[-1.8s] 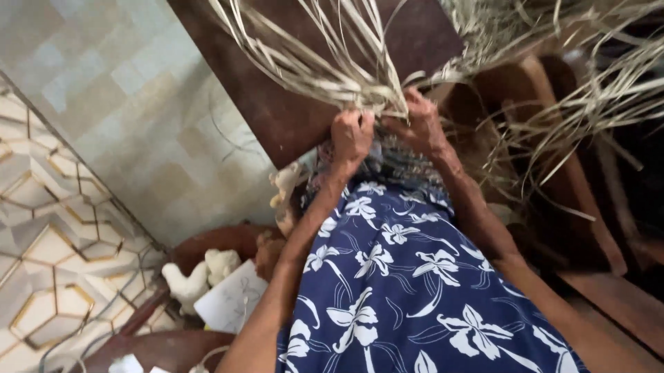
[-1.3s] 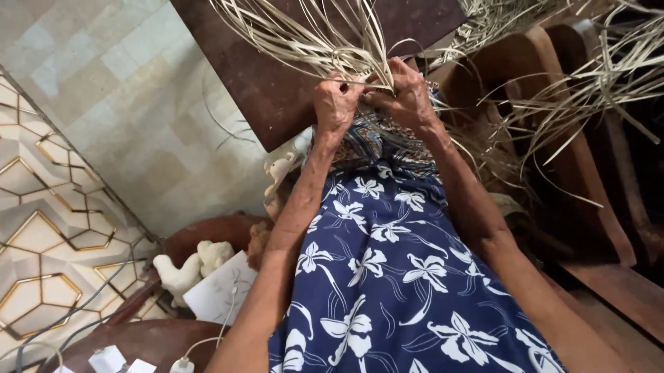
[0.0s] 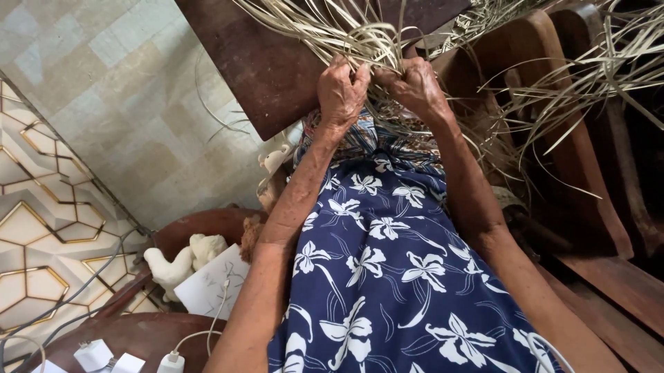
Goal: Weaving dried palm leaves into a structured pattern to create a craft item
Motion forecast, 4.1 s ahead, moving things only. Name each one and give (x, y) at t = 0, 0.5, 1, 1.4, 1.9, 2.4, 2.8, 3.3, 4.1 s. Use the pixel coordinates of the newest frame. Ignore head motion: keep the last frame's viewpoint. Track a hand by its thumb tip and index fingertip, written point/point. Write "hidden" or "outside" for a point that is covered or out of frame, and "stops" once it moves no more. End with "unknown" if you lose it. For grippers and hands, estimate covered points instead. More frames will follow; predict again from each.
dried palm leaf weaving: (368, 52) (368, 53) (355, 41) (345, 39) (348, 35) (360, 49) (357, 53) (368, 54) (365, 49)
left hand: (362, 64)/(351, 79) (351, 67)/(350, 82) (363, 65)/(357, 80) (349, 64)/(340, 84) (348, 64)/(344, 70) (356, 62)/(349, 76) (348, 63)/(349, 72) (350, 62)/(353, 71) (363, 63)/(353, 65)
right hand: (380, 71)/(389, 93) (378, 80)/(378, 90) (359, 52)/(372, 71) (362, 52)/(355, 58) (356, 58)/(357, 57) (364, 82)/(364, 86) (381, 75)/(387, 73) (375, 75)/(379, 76) (367, 73)/(373, 83)

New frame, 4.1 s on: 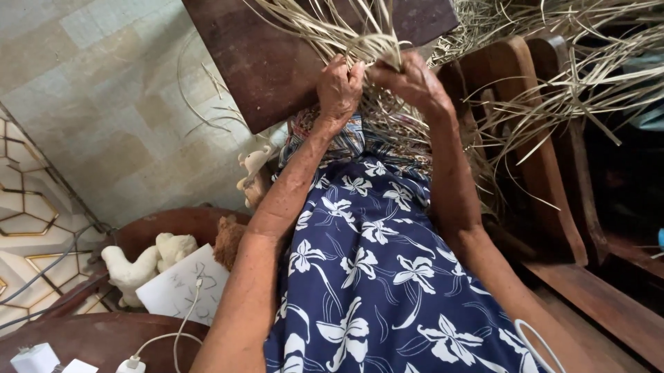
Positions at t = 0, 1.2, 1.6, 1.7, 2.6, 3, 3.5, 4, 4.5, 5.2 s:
dried palm leaf weaving: (366, 52) (361, 46) (350, 51) (350, 50) (361, 60) (368, 59) (362, 63) stops
left hand: (360, 67)/(351, 68) (364, 65)/(358, 64) (362, 72)/(358, 65) (358, 69)/(358, 62) (350, 67)/(349, 75) (354, 64)/(356, 72) (352, 65)/(353, 77) (356, 66)/(356, 75) (360, 66)/(354, 77) (352, 65)/(352, 84)
right hand: (370, 73)/(374, 84) (363, 56)/(365, 53) (354, 64)/(360, 59) (356, 62)/(360, 55) (362, 84)/(365, 81) (383, 63)/(389, 72) (371, 81)/(369, 75) (368, 77)/(377, 92) (373, 74)/(380, 83) (357, 76)/(364, 92)

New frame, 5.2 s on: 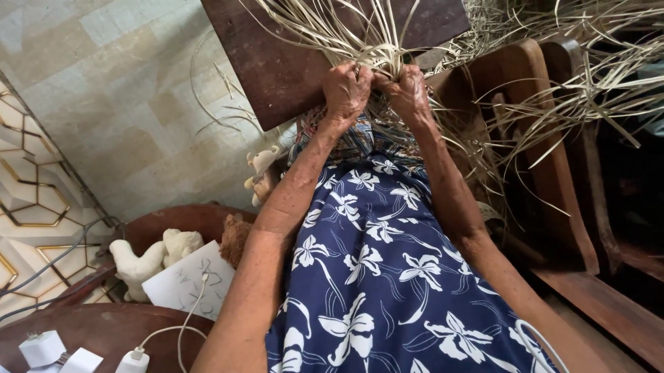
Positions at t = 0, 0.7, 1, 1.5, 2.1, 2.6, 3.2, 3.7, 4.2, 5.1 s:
left hand: (365, 63)/(364, 81) (376, 68)/(371, 71) (358, 63)/(367, 72) (371, 64)/(361, 63) (365, 63)/(357, 54) (358, 62)/(359, 70) (365, 62)/(367, 65) (366, 64)/(368, 64) (364, 65)/(366, 75) (359, 66)/(366, 77)
right hand: (370, 73)/(376, 89) (378, 50)/(377, 66) (368, 57)/(381, 55) (369, 58)/(364, 56) (373, 64)/(373, 70) (376, 81)/(383, 84) (376, 76)/(376, 78) (378, 78)/(374, 77) (381, 77)/(390, 97) (370, 62)/(364, 61)

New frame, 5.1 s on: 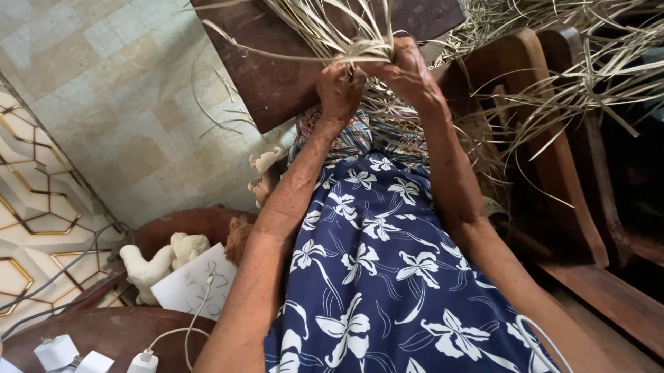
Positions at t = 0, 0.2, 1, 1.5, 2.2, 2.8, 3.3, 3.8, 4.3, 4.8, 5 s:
dried palm leaf weaving: (363, 50) (364, 49) (366, 56) (370, 57) (370, 58) (373, 64) (373, 57) (370, 51) stops
left hand: (350, 64)/(358, 75) (361, 66)/(357, 58) (356, 63)/(355, 64) (357, 63)/(357, 65) (356, 66)/(354, 82) (358, 72)/(351, 85) (363, 65)/(360, 72) (363, 63)/(357, 67) (362, 70)/(355, 77) (357, 65)/(353, 71) (358, 62)/(354, 76)
right hand: (358, 60)/(353, 60) (367, 54)/(368, 48) (367, 67)/(363, 61) (372, 71)/(386, 81) (374, 70)/(381, 85) (377, 77)/(396, 98) (372, 71)/(383, 88) (374, 61)/(373, 70) (370, 57)/(367, 51) (369, 63)/(371, 70) (375, 72)/(375, 68)

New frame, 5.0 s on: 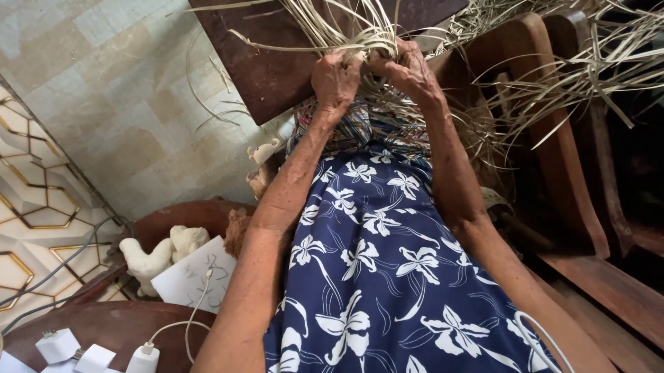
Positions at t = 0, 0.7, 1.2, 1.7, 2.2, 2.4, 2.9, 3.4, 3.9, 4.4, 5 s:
left hand: (357, 51)/(352, 66) (360, 52)/(351, 71) (369, 52)/(359, 59) (362, 57)/(355, 67) (374, 58)/(363, 66) (364, 53)/(354, 51) (366, 60)/(360, 60) (360, 56)/(359, 63) (357, 59)/(360, 64) (363, 53)/(357, 55) (364, 56)/(360, 64)
right hand: (374, 62)/(375, 57) (373, 58)/(377, 68) (381, 61)/(390, 66) (369, 72)/(379, 83) (366, 55)/(362, 53) (373, 44)/(372, 52) (369, 55)/(365, 57) (368, 75)/(370, 71) (379, 60)/(384, 75) (370, 67)/(378, 80) (375, 42)/(373, 55)

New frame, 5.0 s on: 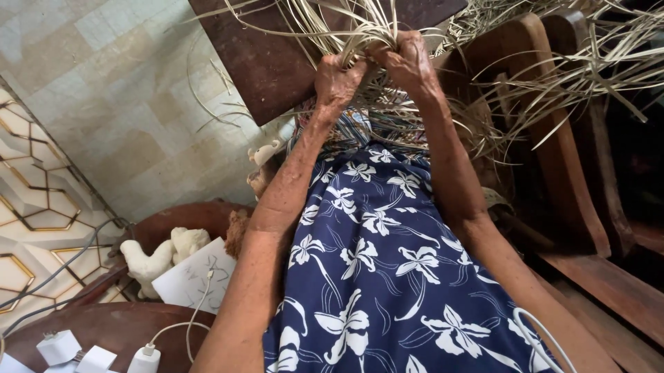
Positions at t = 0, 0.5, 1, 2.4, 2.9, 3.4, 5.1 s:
dried palm leaf weaving: (365, 39) (365, 44) (364, 46) (364, 57) (367, 52) (376, 40) (359, 56)
left hand: (364, 58)/(359, 66) (365, 57)/(357, 46) (356, 63)/(362, 54) (344, 57)/(347, 50) (361, 50)/(350, 65) (365, 66)/(360, 67) outside
right hand: (374, 44)/(372, 57) (375, 55)/(382, 63) (374, 51)/(368, 47) (369, 77)/(375, 71) (411, 72)/(432, 83) (397, 64)/(392, 51) (376, 92)/(378, 85)

